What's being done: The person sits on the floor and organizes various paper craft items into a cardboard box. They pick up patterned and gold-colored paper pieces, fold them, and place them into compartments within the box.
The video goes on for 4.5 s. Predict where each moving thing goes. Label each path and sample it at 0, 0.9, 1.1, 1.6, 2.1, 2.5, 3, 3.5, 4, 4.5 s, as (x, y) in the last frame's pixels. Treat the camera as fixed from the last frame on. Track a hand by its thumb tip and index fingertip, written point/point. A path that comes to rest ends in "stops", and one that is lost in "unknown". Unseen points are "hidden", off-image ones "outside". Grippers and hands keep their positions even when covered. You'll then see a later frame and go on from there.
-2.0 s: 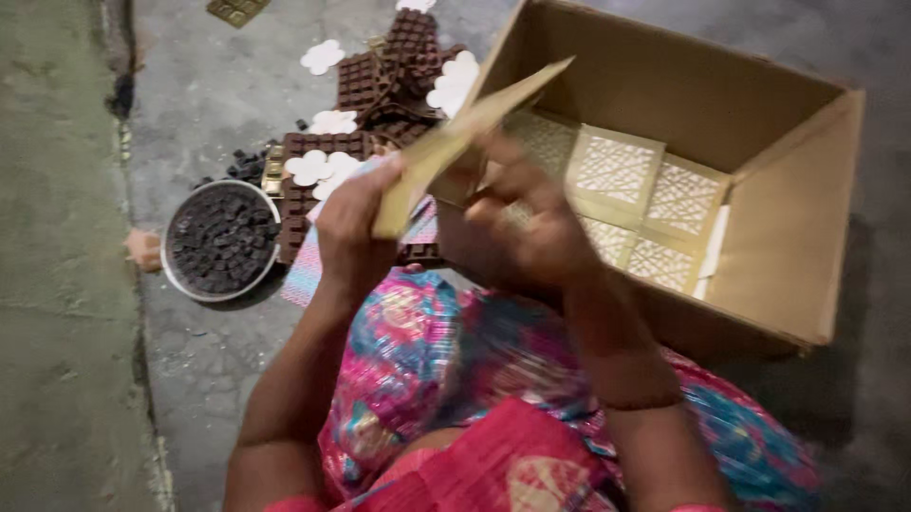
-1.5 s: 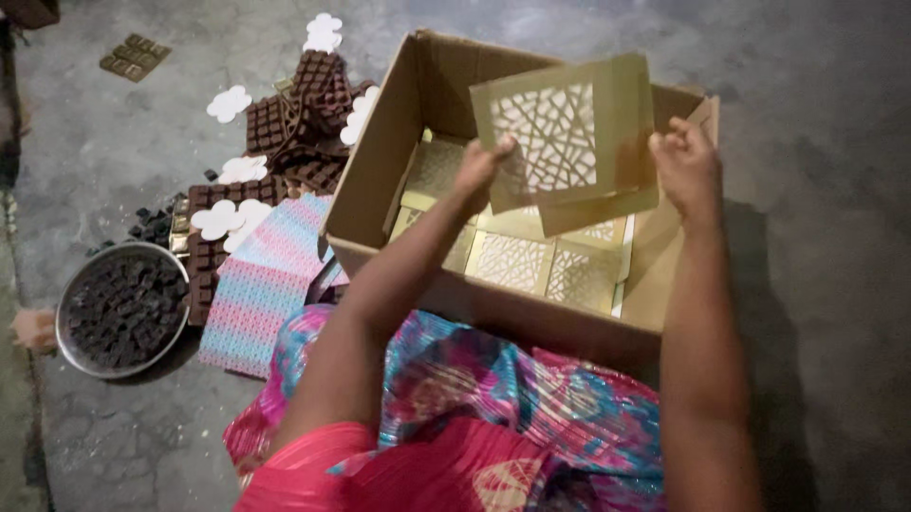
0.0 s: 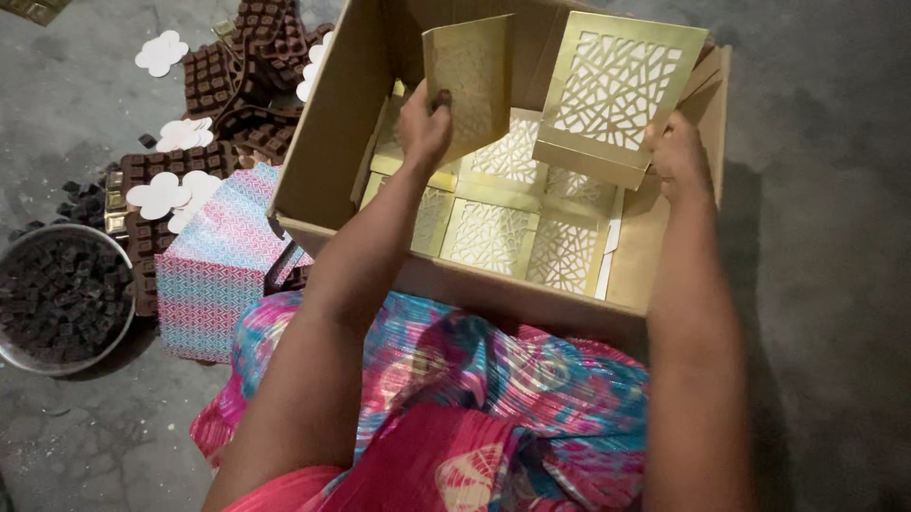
gold lattice paper with folded flap: (616, 94) (615, 151) (598, 153) (587, 149) (591, 150) (589, 152) (588, 155) (575, 172) stops
gold lattice paper: (470, 85) (484, 99) (488, 108) (486, 112) (485, 115) (489, 116) (490, 114) (491, 117) (500, 120) (504, 120)
left hand: (445, 99)/(443, 82) (460, 109)/(456, 109) (461, 119)/(462, 114) (461, 122)/(463, 115) (461, 127)/(464, 119) (462, 127)/(466, 121) (462, 124)/(466, 120) (467, 124)/(469, 117) (475, 127)/(474, 122) (477, 129)/(479, 117)
right hand: (646, 128)/(649, 121) (644, 154)/(661, 141) (629, 156)/(648, 144) (617, 157)/(631, 142) (621, 174)/(642, 134) (618, 181)/(628, 147) (632, 187)/(630, 151) (596, 207)/(587, 184) (563, 244)/(541, 230) (551, 241)/(530, 225)

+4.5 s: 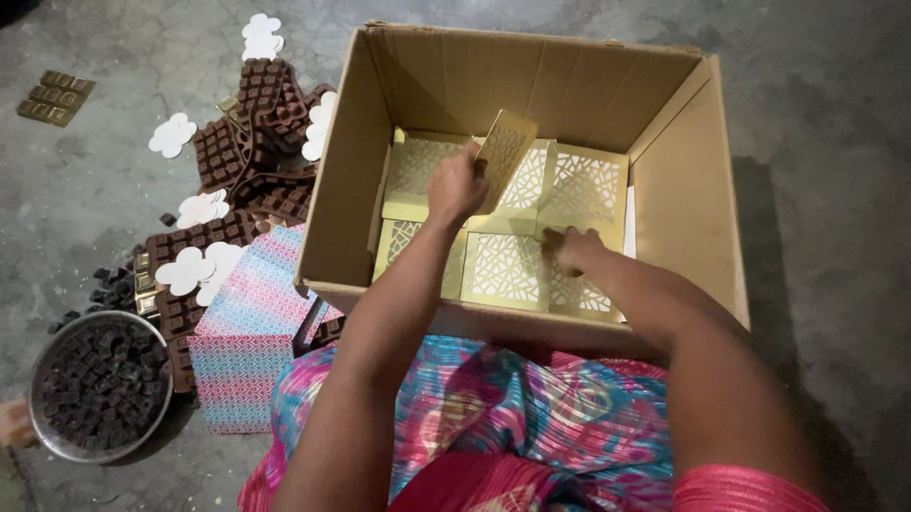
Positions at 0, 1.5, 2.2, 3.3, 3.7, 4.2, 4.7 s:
gold lattice paper: (505, 156) (498, 142) (515, 162) (578, 257) (588, 277) stops
left hand: (480, 167)/(481, 156) (472, 155)/(475, 145) (489, 159)/(483, 138) (517, 182)/(499, 164) (511, 184)/(502, 170) stops
right hand: (565, 264)/(542, 251) (568, 250)/(543, 221) (577, 152)/(596, 102) (607, 211)/(602, 205) (619, 237)/(616, 229) (612, 250)/(608, 238) (605, 263)/(597, 249)

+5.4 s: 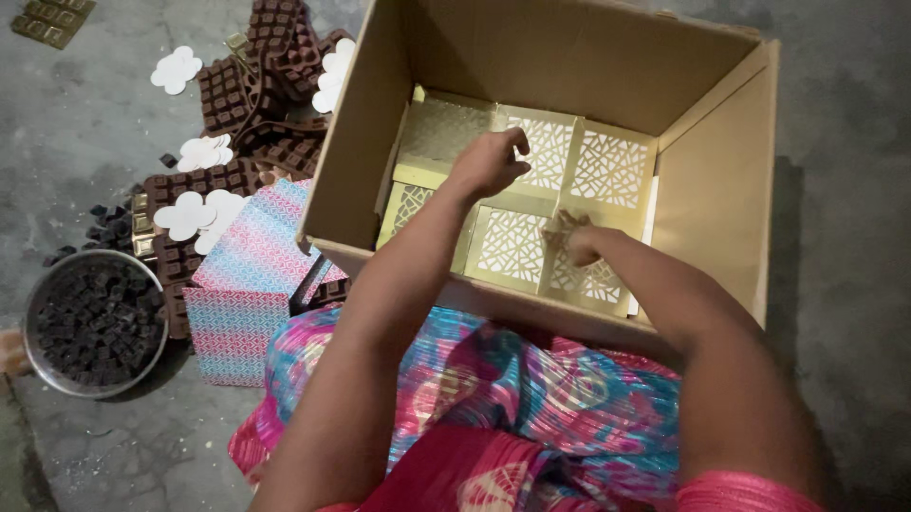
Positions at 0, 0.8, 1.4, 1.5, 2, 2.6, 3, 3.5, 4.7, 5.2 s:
gold lattice paper: (588, 266) (616, 247) stops
pink and blue patterned paper: (236, 334) (236, 334) (236, 334) (236, 334) (241, 348) (185, 368) (177, 289) (511, 184) (558, 116) (545, 92)
left hand: (525, 168)/(521, 152) (541, 133)/(550, 107) (324, 181)/(274, 162) (306, 254)/(232, 229) (327, 293)/(279, 271) (159, 286)/(124, 256) (79, 276)/outside (375, 141)/(351, 106) (500, 122)/(499, 69) (484, 102)/(477, 83)
right hand: (570, 261)/(553, 238) (535, 233)/(538, 216) (525, 229)/(535, 201) (522, 229)/(532, 198) (517, 224)/(528, 196) (517, 220)/(522, 192) (516, 221)/(522, 193) (577, 176)/(575, 152) (598, 118)/(594, 97) (602, 98)/(624, 55)

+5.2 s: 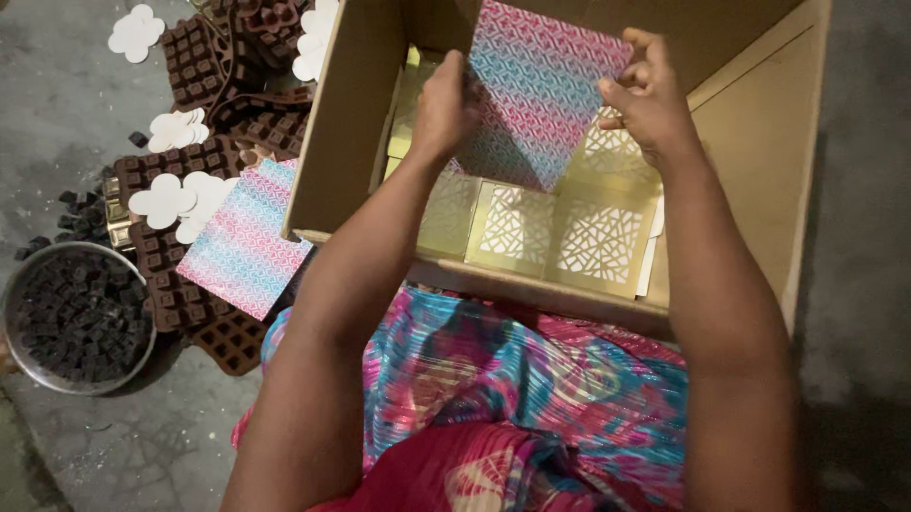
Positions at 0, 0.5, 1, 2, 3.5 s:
pink and blue patterned paper: (538, 94) (532, 82) (527, 91) (528, 109) (532, 229)
left hand: (472, 93)/(463, 72) (469, 71)/(453, 67) (469, 78)/(457, 68) (459, 104)/(459, 82) (477, 158)/(483, 131)
right hand: (602, 88)/(627, 37) (577, 112)/(584, 97) (579, 113)/(583, 102) (581, 121)/(584, 107) (580, 186)/(566, 177)

